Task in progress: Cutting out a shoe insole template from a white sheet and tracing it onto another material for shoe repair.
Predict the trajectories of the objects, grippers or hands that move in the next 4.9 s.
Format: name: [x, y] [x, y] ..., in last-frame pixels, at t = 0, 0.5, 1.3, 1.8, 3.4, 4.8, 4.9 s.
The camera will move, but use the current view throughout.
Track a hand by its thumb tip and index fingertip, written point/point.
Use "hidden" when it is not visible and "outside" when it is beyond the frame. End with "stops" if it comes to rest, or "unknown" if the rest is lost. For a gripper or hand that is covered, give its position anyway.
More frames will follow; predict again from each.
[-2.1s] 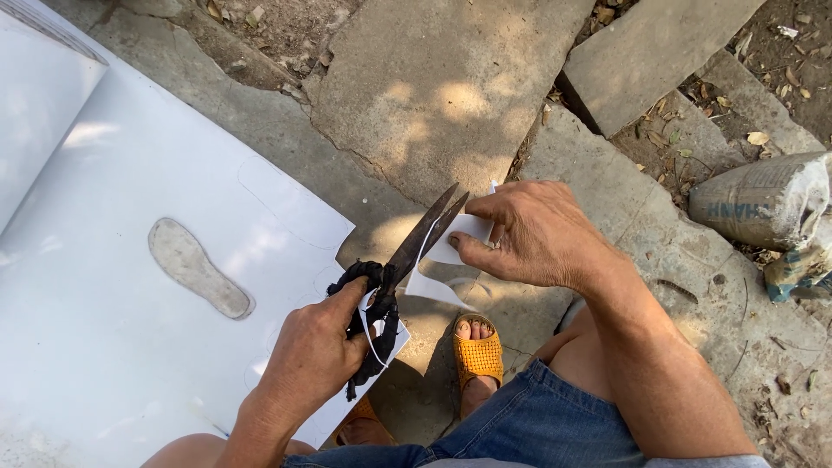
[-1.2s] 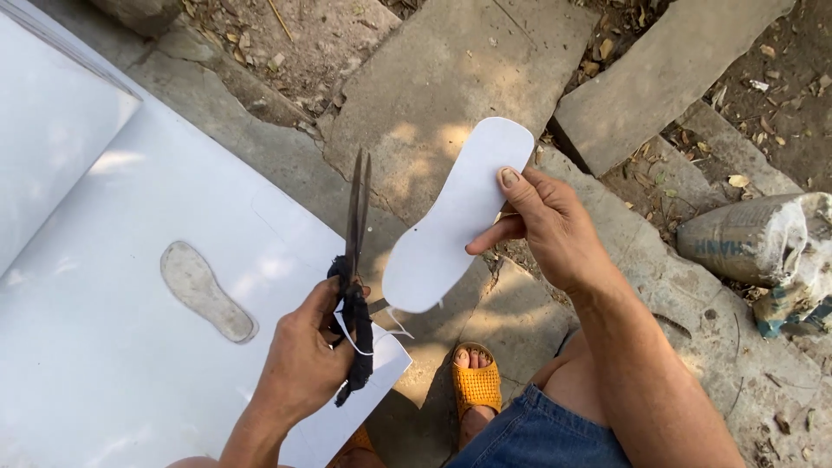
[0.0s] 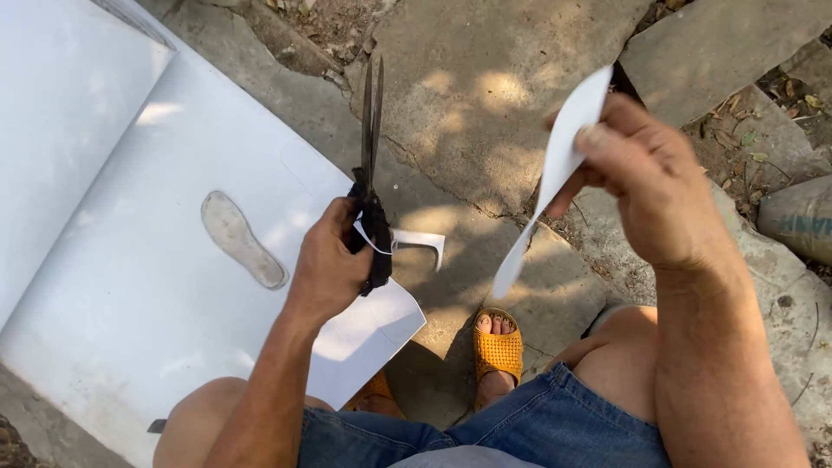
large scissors with black wrapped handles: [368, 189] [390, 229] [218, 449] outside outside stops
white cut-out insole template: [555, 175] [452, 300] [448, 292] [431, 261] [310, 143] [301, 212] [302, 213]
worn gray insole: [242, 241] [242, 241] [242, 241] [242, 241] outside [201, 458] [201, 458]
left hand: [378, 230]/[375, 225] [420, 302]/[430, 258] [241, 455]/[235, 461] outside outside [297, 281]/[285, 266] [322, 266]/[304, 258]
right hand: [580, 138]/[547, 138] [445, 317]/[420, 299] [459, 293]/[448, 270] [432, 260]/[421, 221] [300, 133]/[315, 142] [334, 233]/[319, 227] [326, 226]/[316, 216]

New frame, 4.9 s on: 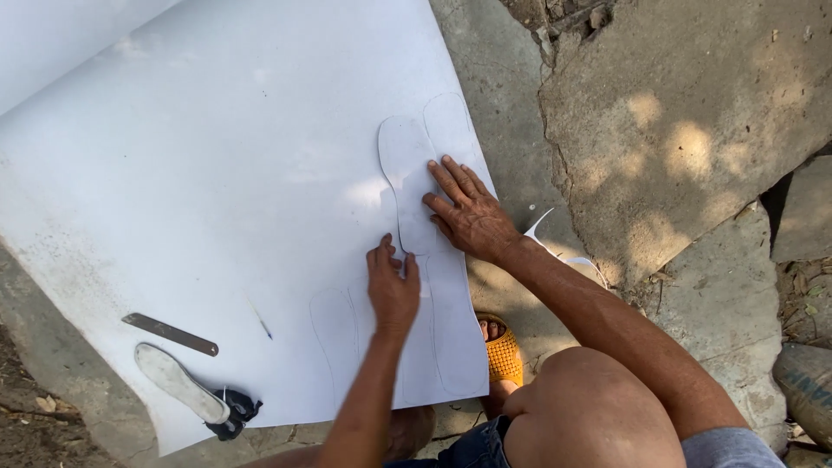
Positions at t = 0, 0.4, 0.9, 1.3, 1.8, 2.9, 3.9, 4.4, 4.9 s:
white cut-out insole template: [410, 185] [402, 177] [403, 173] [403, 171] [402, 172] [402, 178] [397, 178] stops
left hand: [407, 259]/[390, 239] [415, 253]/[406, 240] [410, 217]/[403, 163] [414, 217]/[405, 165] [418, 223]/[404, 177] [419, 230]/[402, 189] [413, 222]/[409, 147] outside/[2, 280] [261, 312]/[254, 319]
right hand: [431, 215]/[426, 197] [427, 229]/[410, 177] [446, 230]/[449, 179] [460, 237]/[445, 208] [464, 239]/[438, 214] [455, 239]/[434, 220] [434, 242]/[419, 223] [465, 249]/[422, 217] [394, 274]/[409, 208]

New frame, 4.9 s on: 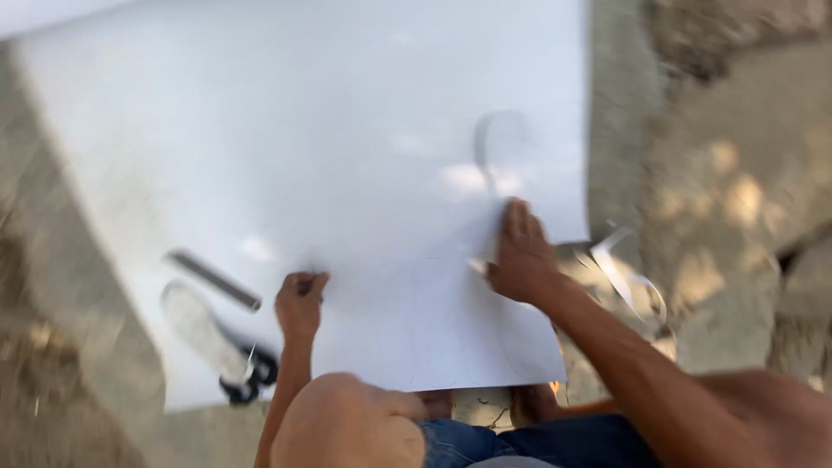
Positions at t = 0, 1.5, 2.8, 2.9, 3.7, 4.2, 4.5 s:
thin blue-tipped pen: [311, 276] [522, 228] [536, 216] [535, 212] [537, 185] [540, 165] [540, 145]
left hand: [325, 276]/[314, 282] [537, 237]/[534, 235] [549, 219]/[545, 221] [547, 214]/[545, 215] [551, 186]/[549, 186] [554, 166]/[551, 168] [550, 149]/[552, 147]
right hand: [478, 264]/[506, 203] [467, 256]/[477, 230] [469, 248]/[479, 225] [473, 247]/[481, 224] [494, 233]/[493, 219] [493, 236]/[488, 219] [496, 229]/[490, 195]

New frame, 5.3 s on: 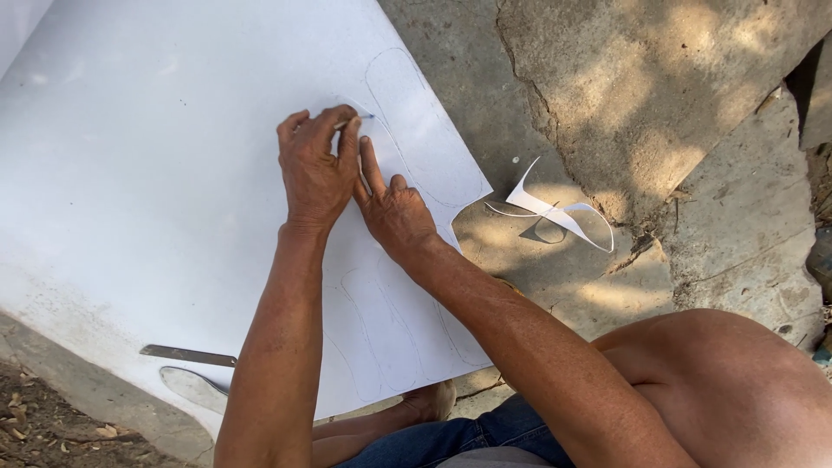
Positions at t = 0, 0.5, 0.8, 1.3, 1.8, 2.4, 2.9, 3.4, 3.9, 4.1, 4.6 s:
thin blue-tipped pen: [351, 121] [326, 111] [312, 104] [298, 111] [292, 136] [316, 166] [355, 196] [380, 222] [400, 247] [407, 248] [418, 256]
left hand: [357, 120]/[356, 117] [335, 109]/[335, 107] [310, 103]/[316, 105] [297, 111]/[303, 113] [297, 137]/[296, 136] [317, 171]/[321, 171] [353, 204]/[361, 204] [374, 235]/[384, 232] [394, 252]/[401, 252] [399, 256]/[408, 256] [410, 258]/[420, 256]
right hand: [397, 216]/[357, 169] [400, 198]/[354, 150] [402, 186]/[343, 145] [397, 183]/[343, 144] [403, 198]/[346, 148] [414, 187]/[344, 146] [418, 187]/[345, 144] [416, 186]/[344, 144] [422, 187]/[344, 143] [415, 185]/[343, 144] [414, 177]/[341, 145]

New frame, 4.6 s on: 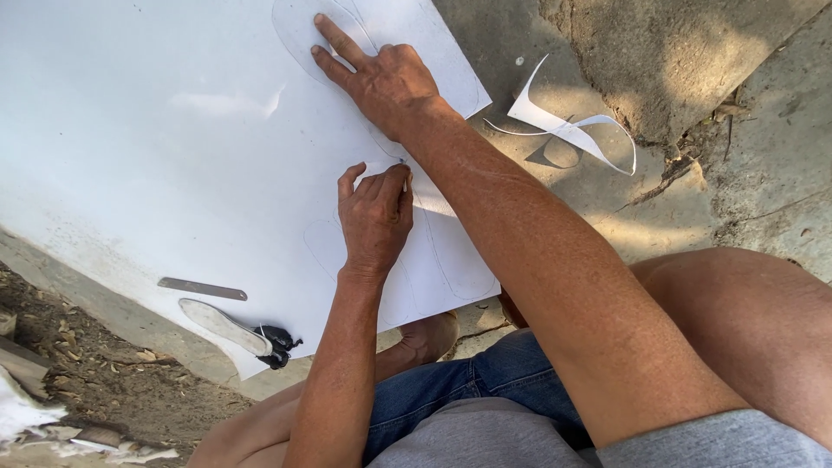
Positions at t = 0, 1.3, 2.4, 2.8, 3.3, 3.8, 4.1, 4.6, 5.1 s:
white cut-out insole template: [339, 64] [339, 64] [339, 64] [339, 64] [356, 70] [239, 87] [212, 121] [316, 130] [322, 115]
thin blue-tipped pen: [404, 177] [416, 173] hidden hidden hidden hidden hidden [320, 176] [326, 173]
left hand: [395, 180]/[406, 177] [407, 165]/[419, 163] [346, 195]/[349, 167] [343, 190]/[317, 165] [319, 209]/[273, 177] [322, 206]/[276, 175] [314, 214]/[271, 182] [333, 182]/[312, 180] [346, 186]/[320, 168]
right hand: [404, 89]/[318, 52] [405, 88]/[320, 54] [394, 123]/[320, 54] [366, 91]/[328, 62] [337, 71]/outside [182, 67]/[188, 41] [252, 165]/[239, 160] [377, 201]/[359, 180] [392, 162]/[378, 152]

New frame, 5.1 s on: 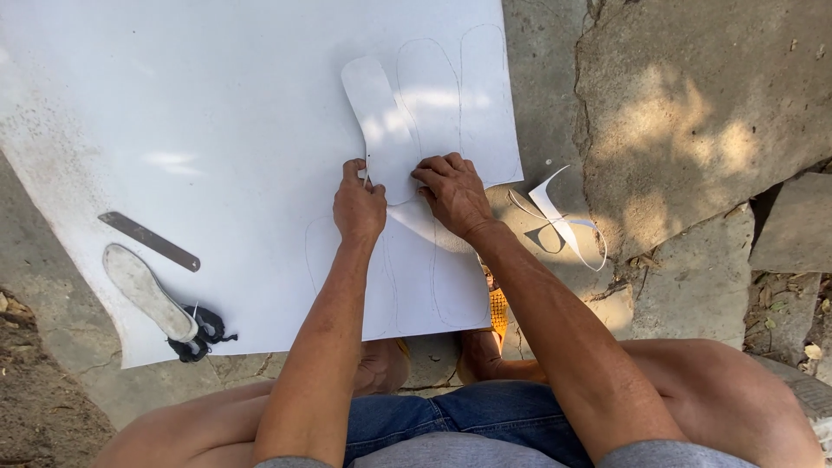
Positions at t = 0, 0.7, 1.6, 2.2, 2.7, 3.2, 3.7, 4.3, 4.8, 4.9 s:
left hand: [378, 191]/[363, 168] [380, 194]/[363, 158] [380, 194]/[366, 147] [380, 192]/[367, 148] [381, 193]/[366, 146] [380, 191]/[363, 140] [380, 192]/[364, 141] [378, 191]/[365, 139] stops
right hand: [422, 190]/[415, 177] [423, 183]/[419, 139] [421, 187]/[416, 143] [419, 185]/[400, 133] [418, 183]/[399, 132] [421, 185]/[401, 132] stops

